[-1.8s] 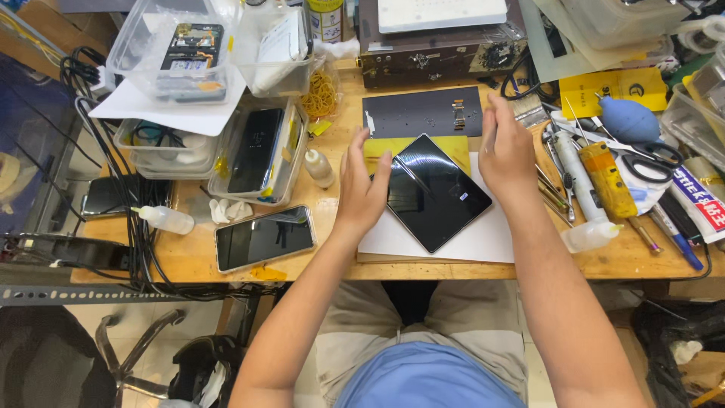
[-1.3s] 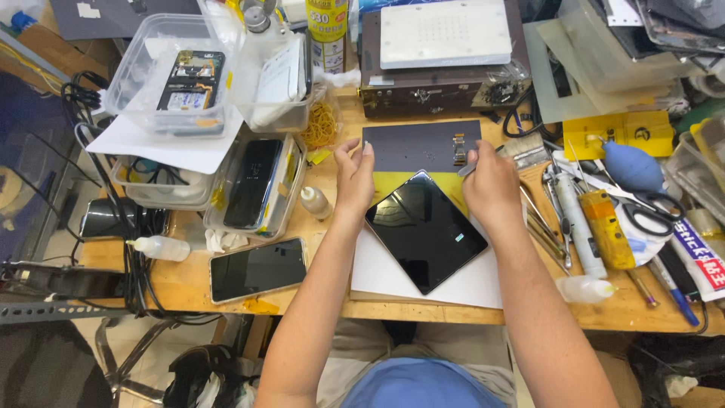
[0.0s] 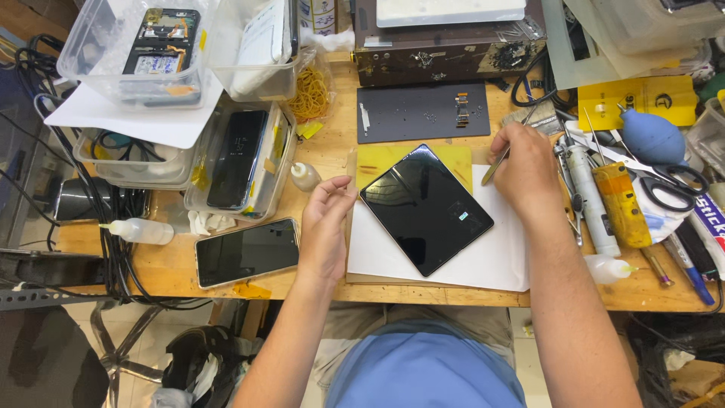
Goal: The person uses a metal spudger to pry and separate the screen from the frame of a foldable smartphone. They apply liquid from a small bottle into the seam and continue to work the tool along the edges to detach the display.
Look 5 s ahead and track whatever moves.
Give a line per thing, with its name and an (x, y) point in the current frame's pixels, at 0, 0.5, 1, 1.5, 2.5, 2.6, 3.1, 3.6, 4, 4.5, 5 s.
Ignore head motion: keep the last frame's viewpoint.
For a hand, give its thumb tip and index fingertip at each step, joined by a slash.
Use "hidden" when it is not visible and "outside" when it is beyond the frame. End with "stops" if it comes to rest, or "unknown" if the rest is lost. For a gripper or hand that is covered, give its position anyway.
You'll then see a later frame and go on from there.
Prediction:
flat metal spudger: (497, 164) (492, 147) (503, 296) (469, 319) (465, 313) (465, 312) (467, 313) (466, 312) (629, 368) (575, 266) (494, 241)
small translucent squeeze bottle with yellow nozzle: (606, 270) (606, 270) (606, 270) (606, 270) (606, 270) (606, 270) (606, 270) (606, 270) (606, 270) (544, 258) (471, 244)
left hand: (352, 191)/(345, 177) (362, 172)/(353, 157) (416, 271)/(416, 249) (423, 270)/(417, 260) (421, 266)/(415, 258) (422, 266)/(415, 259) (423, 265)/(415, 259) (424, 265)/(416, 259) (419, 258)/(412, 261) stops
right hand: (505, 159)/(497, 151) (494, 139)/(498, 137) (478, 273)/(465, 251) (446, 301)/(438, 297) (443, 294)/(438, 291) (444, 294)/(437, 292) (445, 295)/(439, 292) (446, 296)/(440, 292) (626, 360)/(629, 344) (524, 264)/(547, 236) (487, 234)/(464, 228)

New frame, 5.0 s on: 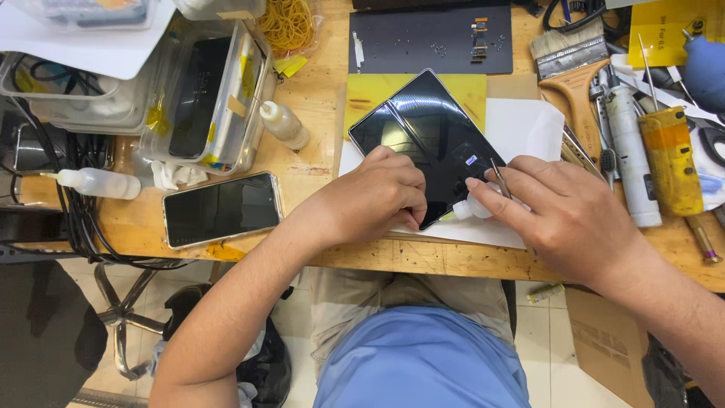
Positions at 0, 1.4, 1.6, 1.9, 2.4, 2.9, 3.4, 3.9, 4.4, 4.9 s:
flat metal spudger: (510, 202) (656, 238) (586, 260) (484, 291) (464, 281) stops
small translucent squeeze bottle with yellow nozzle: (480, 205) (614, 212) stops
right hand: (501, 193)/(473, 186) (589, 220)/(648, 199) unknown

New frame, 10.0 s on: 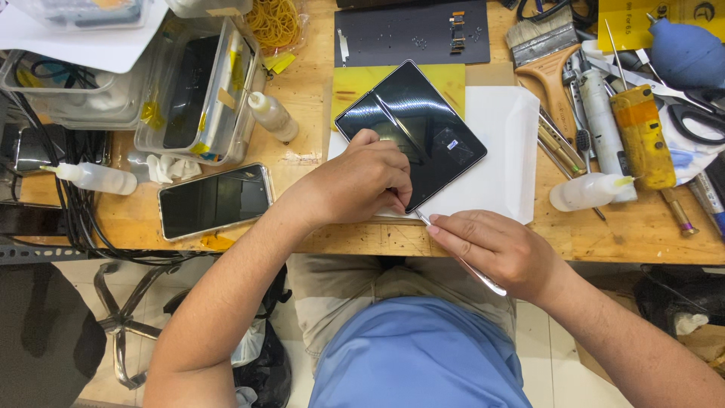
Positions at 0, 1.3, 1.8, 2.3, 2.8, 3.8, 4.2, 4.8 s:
right hand: (447, 245)/(428, 232) (447, 242)/(430, 232) (451, 241)/(431, 231) (450, 242)/(431, 230) (450, 240)/(432, 230) (446, 244)/(428, 231) (450, 261)/(437, 250) (444, 249)/(429, 241)

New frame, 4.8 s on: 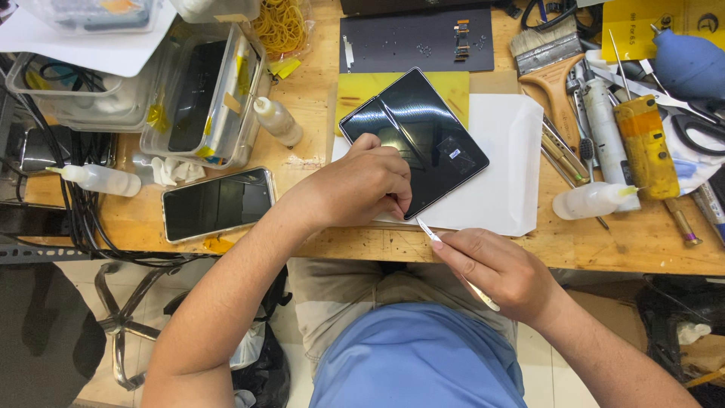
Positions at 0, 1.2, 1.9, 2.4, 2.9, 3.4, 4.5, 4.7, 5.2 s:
small translucent squeeze bottle with yellow nozzle: (592, 201) (592, 201) (592, 201) (612, 188) (356, 254) (365, 255) (346, 253) (353, 256) (362, 255)
left hand: (403, 222)/(398, 212) (404, 221)/(398, 212) (521, 199)/(534, 131) (591, 208)/(597, 175) (375, 258)/(361, 227) (379, 259)/(369, 233) (365, 257)/(353, 225) (372, 261)/(361, 233) (379, 257)/(371, 231)

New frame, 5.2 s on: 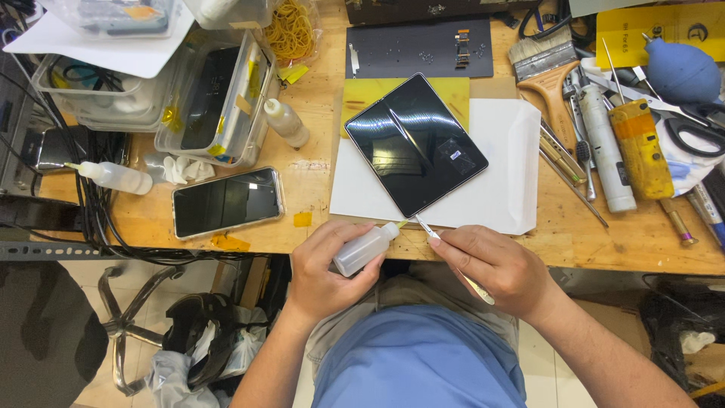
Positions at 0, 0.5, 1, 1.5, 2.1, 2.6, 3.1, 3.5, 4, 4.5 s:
small translucent squeeze bottle with yellow nozzle: (365, 249) (307, 184) (301, 164) stops
left hand: (382, 252)/(374, 227) (322, 196)/(281, 166) (378, 214)/(362, 199) (407, 219)/(398, 209) stops

